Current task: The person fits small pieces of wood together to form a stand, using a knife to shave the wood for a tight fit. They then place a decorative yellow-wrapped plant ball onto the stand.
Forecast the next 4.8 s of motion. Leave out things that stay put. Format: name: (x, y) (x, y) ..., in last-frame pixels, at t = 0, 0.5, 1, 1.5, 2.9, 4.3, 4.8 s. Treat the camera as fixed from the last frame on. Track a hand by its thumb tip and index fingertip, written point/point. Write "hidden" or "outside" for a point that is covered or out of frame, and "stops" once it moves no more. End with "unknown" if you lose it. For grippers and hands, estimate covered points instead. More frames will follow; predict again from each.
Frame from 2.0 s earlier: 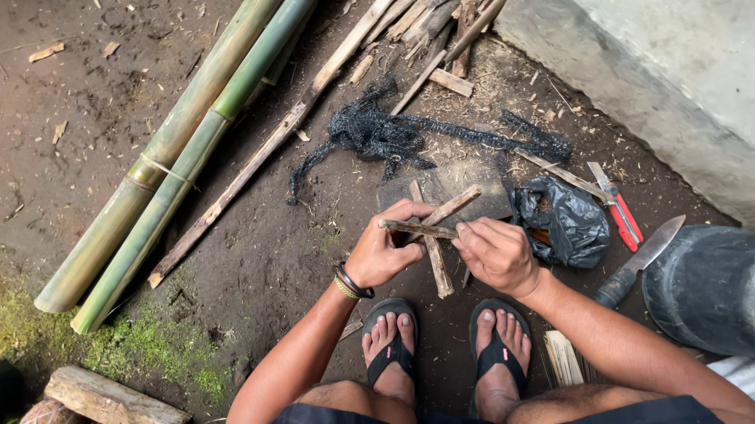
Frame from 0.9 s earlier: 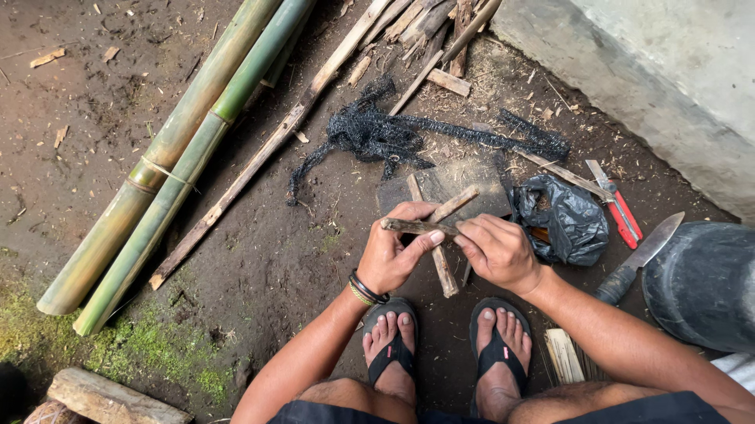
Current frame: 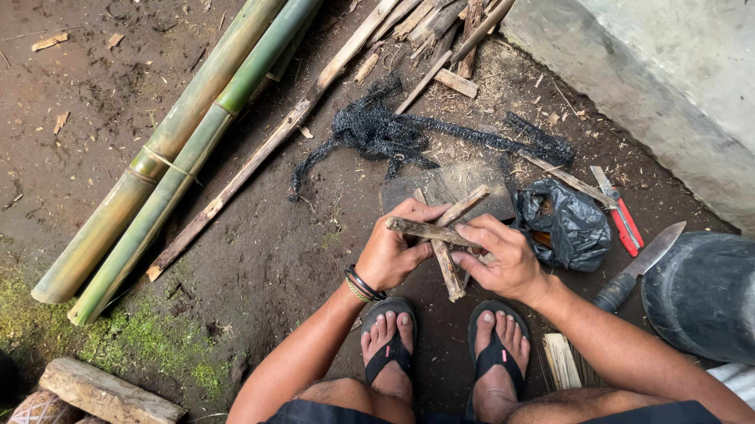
crossed wooden stick stand: (440, 236) (439, 236) (433, 230) (439, 208) (439, 209) (440, 212) (414, 216)
left hand: (436, 249)/(448, 208) (435, 249)/(447, 210) (424, 251)/(441, 208) (443, 217)/(444, 182) (442, 224)/(441, 190) (442, 226)/(440, 191) (416, 234)/(409, 187)
right hand: (457, 256)/(458, 229) (462, 246)/(455, 229) (459, 241)/(455, 221) (464, 210)/(458, 198) (466, 218)/(458, 198) (466, 212)/(458, 194) (444, 216)/(431, 195)

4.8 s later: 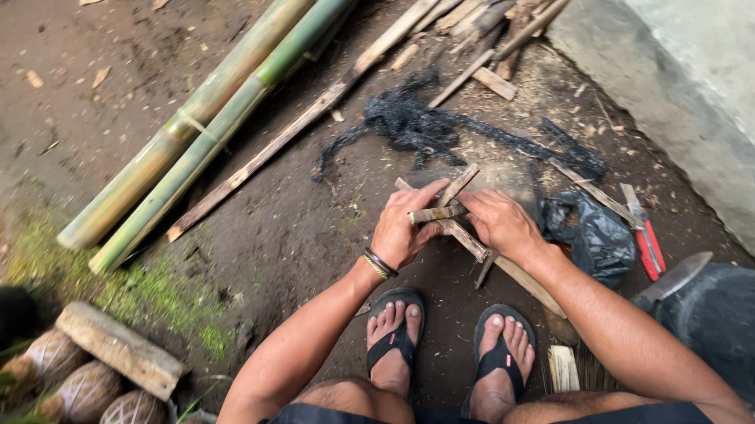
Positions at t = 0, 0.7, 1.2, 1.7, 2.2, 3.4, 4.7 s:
crossed wooden stick stand: (441, 213) (260, 331) (233, 374) (282, 332) (299, 311) (301, 302) (297, 319)
left hand: (442, 231)/(442, 183) (278, 344)/(253, 328) (254, 387)/(227, 372) (297, 352)/(278, 346) (320, 329)/(298, 321) (321, 317)/(296, 308) (319, 319)/(293, 309)
right hand: (470, 217)/(461, 195) (291, 305)/(265, 302) (272, 337)/(239, 351) (310, 307)/(297, 304) (327, 291)/(317, 285) (327, 292)/(317, 283) (388, 228)/(383, 226)

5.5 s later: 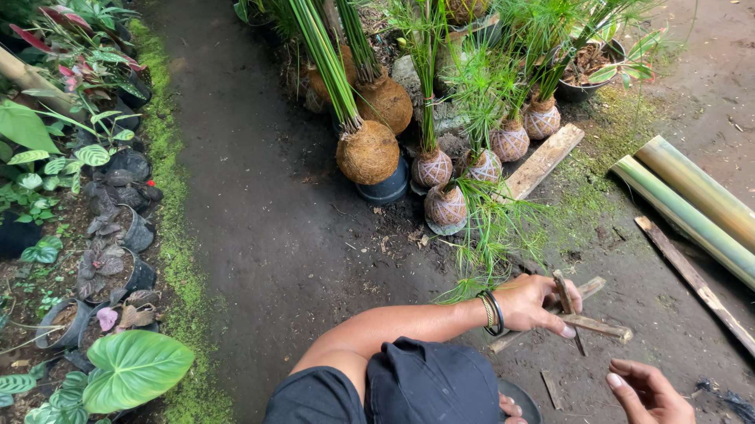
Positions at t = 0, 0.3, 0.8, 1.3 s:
crossed wooden stick stand: (569, 313) (569, 315) (576, 322) (582, 336)
left hand: (571, 338)/(575, 311) (570, 338)/(574, 313) (576, 346)/(581, 321) (581, 357)/(591, 336)
right hand: (613, 377)/(618, 367) (608, 376)/(613, 363) (599, 378)/(610, 359) (582, 374)/(600, 350)

